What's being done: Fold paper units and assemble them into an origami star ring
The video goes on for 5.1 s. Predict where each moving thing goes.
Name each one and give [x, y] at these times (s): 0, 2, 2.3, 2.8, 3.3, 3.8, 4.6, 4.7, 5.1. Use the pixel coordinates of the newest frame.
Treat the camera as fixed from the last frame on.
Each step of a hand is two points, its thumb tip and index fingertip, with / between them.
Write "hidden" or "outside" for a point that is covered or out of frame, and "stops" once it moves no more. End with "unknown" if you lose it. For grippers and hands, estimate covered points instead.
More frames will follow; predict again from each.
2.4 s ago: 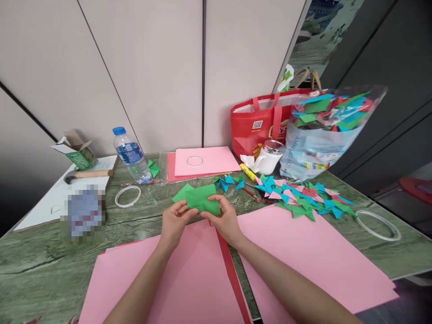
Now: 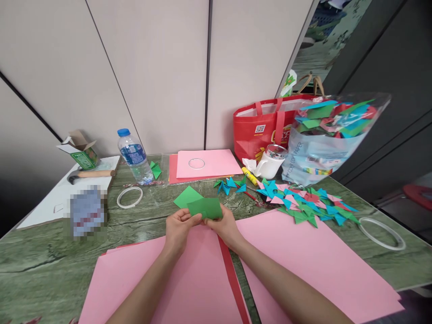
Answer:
green origami paper: [205, 209] [198, 205] [195, 211] [209, 207] [211, 204] stops
left hand: [203, 215]/[198, 212] [189, 208]/[186, 196] [191, 207]/[182, 193] [202, 215]/[204, 208] [205, 218]/[207, 208] [212, 222]/[210, 209] stops
right hand: [203, 220]/[206, 209] [231, 215]/[222, 216] [212, 225]/[205, 211] [211, 223]/[208, 219] [211, 219]/[214, 218] [213, 216]/[218, 215] [213, 216]/[214, 216] stops

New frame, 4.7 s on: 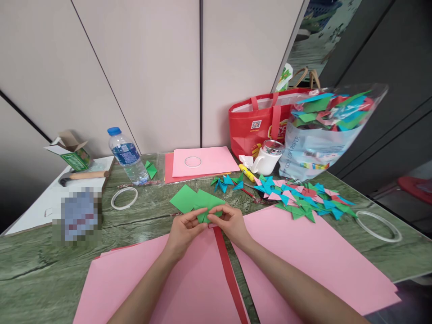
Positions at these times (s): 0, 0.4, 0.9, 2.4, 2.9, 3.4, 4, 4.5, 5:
left hand: [209, 223]/[207, 210] [209, 222]/[207, 209] [208, 223]/[208, 214] [202, 219]/[201, 210] [202, 216]/[200, 206] [198, 213]/[198, 203] [204, 219]/[205, 206] stops
right hand: [208, 216]/[209, 215] [209, 216]/[209, 215] [208, 216]/[209, 216] [209, 218]/[210, 213] [207, 220]/[205, 214] [208, 228]/[199, 216] [206, 219]/[215, 212] [208, 219]/[213, 211] [209, 216]/[214, 210]

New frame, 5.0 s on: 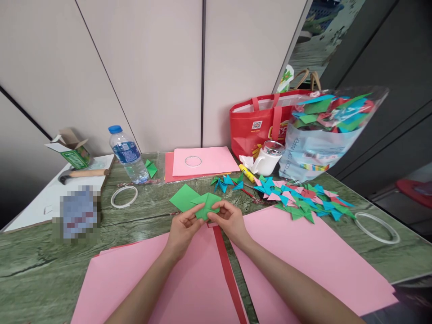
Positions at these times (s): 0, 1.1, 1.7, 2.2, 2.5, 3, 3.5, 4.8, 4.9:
left hand: [206, 219]/[205, 205] [206, 216]/[203, 222] [206, 215]/[197, 225] [206, 217]/[193, 228] [206, 218]/[195, 227] [206, 217]/[196, 227] [207, 217]/[196, 227] [206, 215]/[201, 227] [206, 215]/[200, 228]
right hand: [209, 215]/[215, 210] [206, 219]/[209, 213] [205, 222]/[208, 215] [204, 224]/[206, 216] [203, 224]/[206, 217] [204, 223]/[207, 216] [205, 219]/[202, 216] [206, 218]/[206, 216] [206, 218]/[207, 215]

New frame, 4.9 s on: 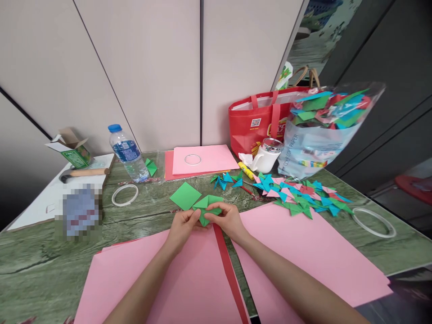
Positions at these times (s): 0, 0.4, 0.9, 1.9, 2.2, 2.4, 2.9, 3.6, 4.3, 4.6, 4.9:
left hand: [205, 211]/[199, 225] [205, 212]/[200, 222] [203, 213]/[196, 221] [206, 213]/[201, 201] [209, 216]/[210, 210] [206, 215]/[206, 209] [205, 214]/[202, 202] [207, 216]/[204, 205] [209, 218]/[204, 206] [210, 219]/[207, 210] [206, 217]/[202, 208]
right hand: [205, 215]/[206, 212] [206, 214]/[207, 211] [205, 216]/[205, 214] [206, 210]/[207, 209] [207, 209]/[207, 207] [207, 210]/[205, 206] [208, 209]/[208, 203] [209, 208]/[211, 206] [209, 210]/[216, 205] [210, 211]/[217, 203] [211, 207]/[209, 200]

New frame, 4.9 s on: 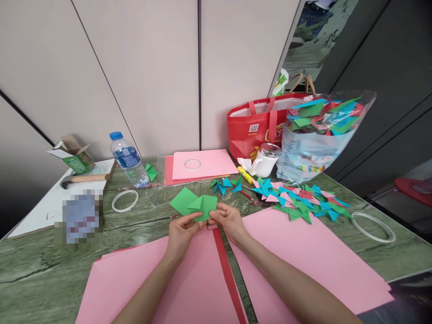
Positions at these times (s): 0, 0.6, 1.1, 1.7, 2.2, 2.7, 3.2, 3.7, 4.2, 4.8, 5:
green origami paper: [204, 207] [205, 223] [202, 218] [200, 215] [200, 217] [203, 210] stops
left hand: [205, 223]/[202, 213] [196, 217]/[198, 210] [198, 216]/[198, 207] [196, 215]/[195, 207] [200, 220]/[197, 208] [202, 221]/[200, 204] [198, 217]/[197, 207] [199, 216]/[196, 207] [203, 220]/[200, 207] stops
right hand: [210, 213]/[208, 205] [207, 218]/[205, 214] [209, 221]/[203, 214] [207, 226]/[203, 221] [205, 231]/[204, 227] [207, 223]/[209, 221] [207, 222]/[209, 223] [206, 221]/[211, 220] [208, 219]/[206, 214] stops

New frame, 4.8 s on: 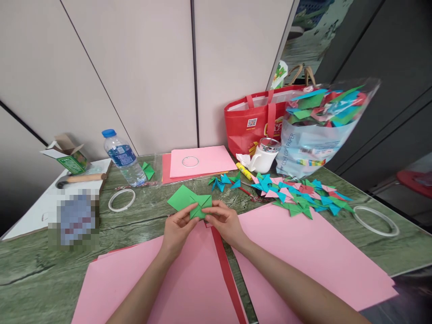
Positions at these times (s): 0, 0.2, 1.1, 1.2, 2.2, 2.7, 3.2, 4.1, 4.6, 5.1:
green origami paper: [200, 206] [201, 207] [203, 210] [203, 210] [191, 202] [191, 203] [188, 201] [197, 217] [198, 207] [198, 208]
left hand: [201, 219]/[198, 205] [201, 218]/[197, 204] [201, 218]/[201, 208] [200, 217]/[199, 207] [189, 210]/[187, 200] [189, 210]/[186, 199] [186, 210]/[179, 193] [194, 212]/[197, 212] [195, 215]/[197, 208] [192, 217]/[197, 214]
right hand: [205, 217]/[202, 211] [205, 218]/[202, 212] [204, 221]/[205, 215] [204, 222]/[203, 214] [210, 214]/[210, 197] [170, 273]/[152, 230] [193, 233]/[182, 225] [203, 212]/[201, 210] [206, 212]/[204, 209] [204, 217]/[201, 216]

